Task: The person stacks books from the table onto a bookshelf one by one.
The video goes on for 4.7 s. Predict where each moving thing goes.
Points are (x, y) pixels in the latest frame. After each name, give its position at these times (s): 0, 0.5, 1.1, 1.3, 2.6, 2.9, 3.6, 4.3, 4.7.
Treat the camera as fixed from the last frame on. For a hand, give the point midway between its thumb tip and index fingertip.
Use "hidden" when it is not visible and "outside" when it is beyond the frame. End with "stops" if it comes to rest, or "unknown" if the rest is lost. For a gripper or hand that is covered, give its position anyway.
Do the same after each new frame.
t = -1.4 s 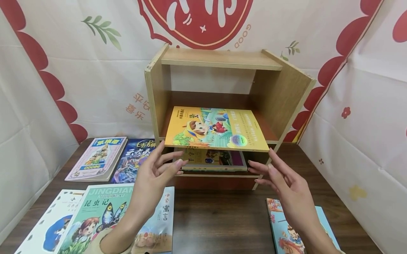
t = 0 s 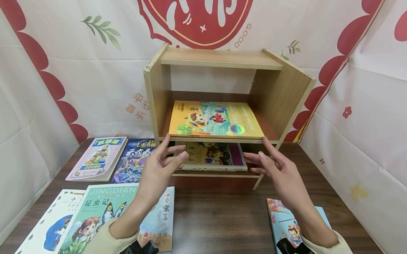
blue picture book with cartoon warriors: (294, 231) (294, 231) (294, 231) (294, 231) (301, 230) (296, 232) (285, 234) (286, 233) (280, 233)
left hand: (183, 142) (184, 141) (184, 144) (186, 150) (241, 219) (250, 234) (261, 230) (266, 233) (260, 223)
right hand: (269, 144) (268, 143) (271, 149) (277, 161) (324, 209) (318, 210) (318, 206) (308, 210) (302, 209)

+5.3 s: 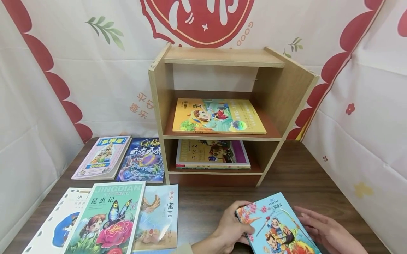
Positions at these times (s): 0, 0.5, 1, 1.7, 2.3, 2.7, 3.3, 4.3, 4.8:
blue picture book with cartoon warriors: (277, 229) (270, 230) (265, 229) (248, 218) (231, 201) (227, 198) (231, 192) (226, 148) (223, 140)
left hand: (259, 217) (256, 217) (251, 212) (219, 200) (198, 188) (192, 188) (190, 196) (188, 159) (186, 146)
right hand: (304, 213) (289, 214) (283, 208) (287, 206) (287, 202) (277, 213) (290, 210) (279, 160) (274, 151)

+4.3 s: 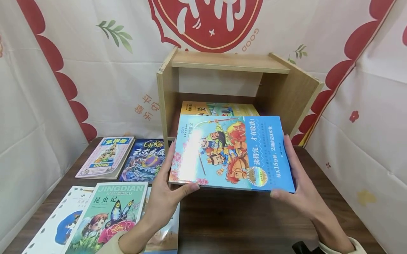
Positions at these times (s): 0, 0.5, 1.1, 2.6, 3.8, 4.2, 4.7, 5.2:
blue picture book with cartoon warriors: (230, 151) (227, 143) (226, 136) (224, 127) (222, 119) stops
left hand: (192, 160) (190, 147) (192, 140) (190, 139) (190, 135) stops
right hand: (283, 165) (277, 155) (274, 149) (275, 144) stops

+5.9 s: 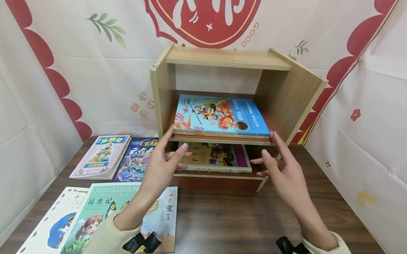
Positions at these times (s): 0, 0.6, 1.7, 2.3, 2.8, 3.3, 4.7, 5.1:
green book with butterfly and flower: (104, 219) (104, 219) (107, 217) (108, 224) (109, 228) (116, 229) (172, 218) (189, 214)
left hand: (186, 135) (143, 166) (89, 201) (85, 201) (102, 193) (96, 194) (140, 204) (155, 202)
right hand: (274, 142) (208, 175) (144, 219) (154, 212) (156, 214) (163, 230) (226, 204) (239, 195)

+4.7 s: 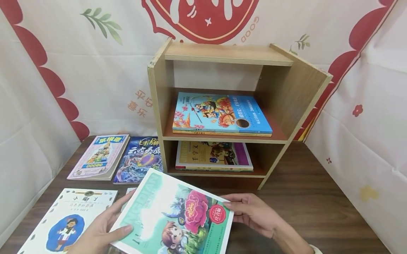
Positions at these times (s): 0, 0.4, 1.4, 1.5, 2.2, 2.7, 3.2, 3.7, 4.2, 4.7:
green book with butterfly and flower: (173, 220) (190, 216) (211, 181) (211, 180) (214, 173) (215, 167) (215, 167) (215, 164) (215, 160) (214, 157)
left hand: (140, 206) (155, 203) (177, 180) (179, 179) (187, 180) (191, 175) (190, 177) stops
right hand: (228, 203) (241, 195) (257, 184) (257, 185) (255, 187) (255, 180) (256, 181) (258, 177) stops

